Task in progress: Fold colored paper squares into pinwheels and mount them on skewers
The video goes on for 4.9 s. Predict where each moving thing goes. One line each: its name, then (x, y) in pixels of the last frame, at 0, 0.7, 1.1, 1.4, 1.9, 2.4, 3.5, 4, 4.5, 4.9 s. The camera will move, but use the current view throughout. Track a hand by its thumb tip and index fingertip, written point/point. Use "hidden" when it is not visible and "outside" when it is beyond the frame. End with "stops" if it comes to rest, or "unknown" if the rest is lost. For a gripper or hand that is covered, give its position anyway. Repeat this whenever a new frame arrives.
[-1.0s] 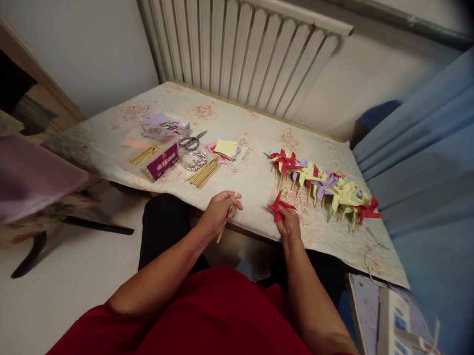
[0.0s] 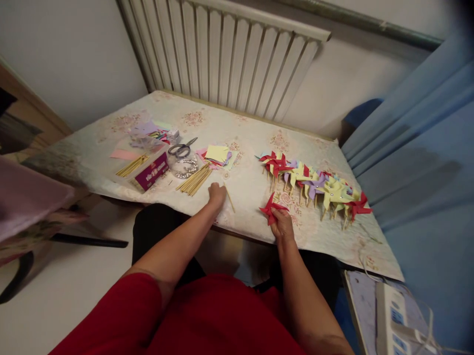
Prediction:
wooden skewer: hidden hidden (228, 190) (222, 186) (214, 184) stops

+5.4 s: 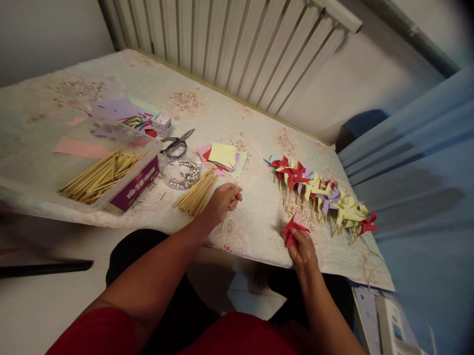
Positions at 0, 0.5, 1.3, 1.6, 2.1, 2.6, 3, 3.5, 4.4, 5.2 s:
red paper pinwheel: (291, 230) (291, 230) (291, 229) (291, 230) (291, 229) (291, 230) (292, 229) (291, 229) (245, 209) (248, 205)
wooden skewer: (229, 207) (229, 207) (229, 208) (229, 208) (229, 209) (230, 210) (231, 210) (232, 210) (242, 201) (239, 208)
left hand: (242, 190)/(239, 192) (242, 189)/(239, 193) (241, 191)/(242, 191) (241, 190)/(243, 192) (243, 189)/(246, 193) (244, 191)/(247, 194) (246, 197)/(248, 193) (247, 197)/(250, 194) (249, 200)/(244, 199) (249, 204)/(245, 201)
right hand: (291, 229)/(293, 231) (291, 229)/(293, 230) (291, 229)/(293, 230) (291, 229)/(292, 229) (291, 229)/(293, 229) (291, 229)/(293, 230) (291, 229)/(293, 230) (291, 229)/(293, 230) (250, 206)/(250, 210) (256, 201)/(253, 205)

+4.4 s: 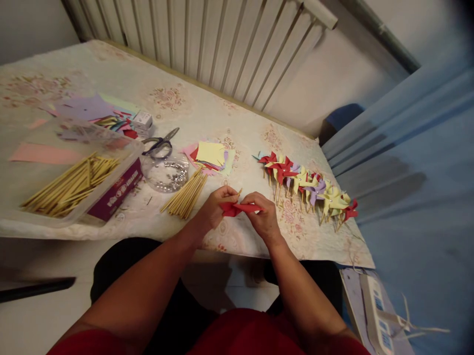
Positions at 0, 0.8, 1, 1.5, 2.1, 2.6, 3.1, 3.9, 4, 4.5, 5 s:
red paper pinwheel: (237, 208) (239, 204) (240, 204) (241, 204) (241, 203) (241, 200) (241, 200) (242, 201) (243, 201) (251, 199) (250, 199)
wooden skewer: (233, 200) (231, 208) (232, 208) (233, 208) (232, 208) hidden hidden hidden hidden (233, 213) (232, 214)
left hand: (240, 198)/(235, 198) (241, 203)/(236, 199) (241, 205)/(236, 201) (241, 205)/(237, 201) (241, 207)/(237, 202) (243, 202)/(243, 197) (244, 202)/(243, 198) (243, 206)/(243, 202) (244, 207)/(243, 203) (242, 197)/(239, 203) (243, 198)/(237, 204)
right hand: (241, 205)/(242, 208) (247, 200)/(244, 204) (248, 200)/(245, 204) (248, 200)/(246, 204) (248, 200)/(247, 204) (245, 200)/(250, 194) (245, 199)/(248, 196) (244, 202)/(248, 201) (246, 202)/(250, 202) (254, 198)/(257, 198) (252, 198)/(257, 201)

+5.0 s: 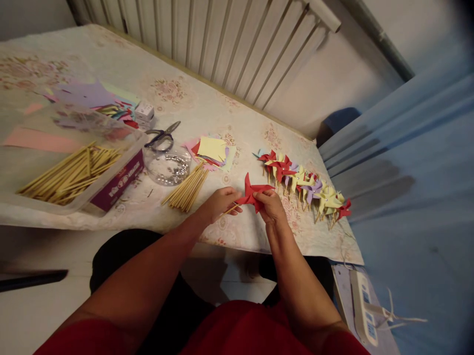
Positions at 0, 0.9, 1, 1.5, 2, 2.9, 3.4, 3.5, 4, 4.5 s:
red paper pinwheel: (251, 194) (255, 193) (257, 193) (249, 177) (245, 172) (243, 173) stops
wooden skewer: (233, 208) (236, 206) (238, 206) (234, 200) stops
left hand: (245, 192)/(238, 199) (243, 204)/(240, 205) (242, 208)/(240, 207) (241, 200)/(235, 201) (242, 197)/(237, 200) (236, 186)/(232, 191) (236, 191)/(231, 194) (237, 191)/(231, 194) stops
right hand: (253, 193)/(258, 196) (255, 192)/(261, 194) (258, 192)/(263, 193) (268, 192)/(269, 194) (232, 209)/(229, 207) stops

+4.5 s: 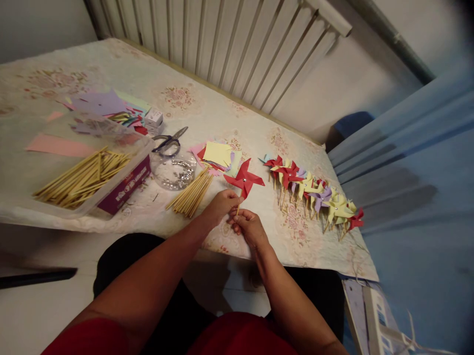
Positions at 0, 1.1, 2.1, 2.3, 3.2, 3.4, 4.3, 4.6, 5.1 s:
red paper pinwheel: (244, 179) (244, 177) (266, 184) (282, 189) (315, 193) (314, 193) stops
wooden skewer: (238, 207) (240, 204) (259, 211) (275, 215) (309, 217) stops
left hand: (245, 199)/(236, 202) (243, 194)/(237, 200) (234, 200)/(233, 199) stops
right hand: (233, 217)/(231, 215) (234, 215)/(235, 214) (254, 217)/(252, 219) (270, 220)/(269, 222) (306, 221)/(302, 223) stops

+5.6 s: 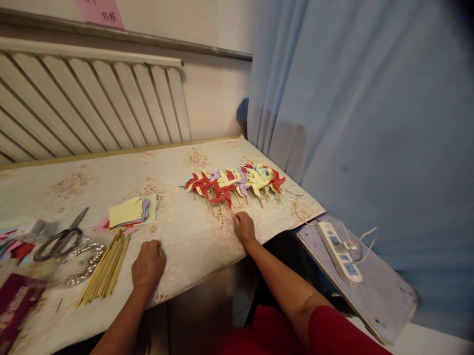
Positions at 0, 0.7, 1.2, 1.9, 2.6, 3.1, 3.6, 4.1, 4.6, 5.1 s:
red paper pinwheel: (224, 193) (233, 183) stops
wooden skewer: (234, 213) (239, 200) stops
right hand: (236, 216)/(234, 220) (240, 208)/(237, 209) (240, 206)/(237, 208) (239, 206)/(238, 207) (243, 214)/(241, 216) (234, 221)/(233, 224) stops

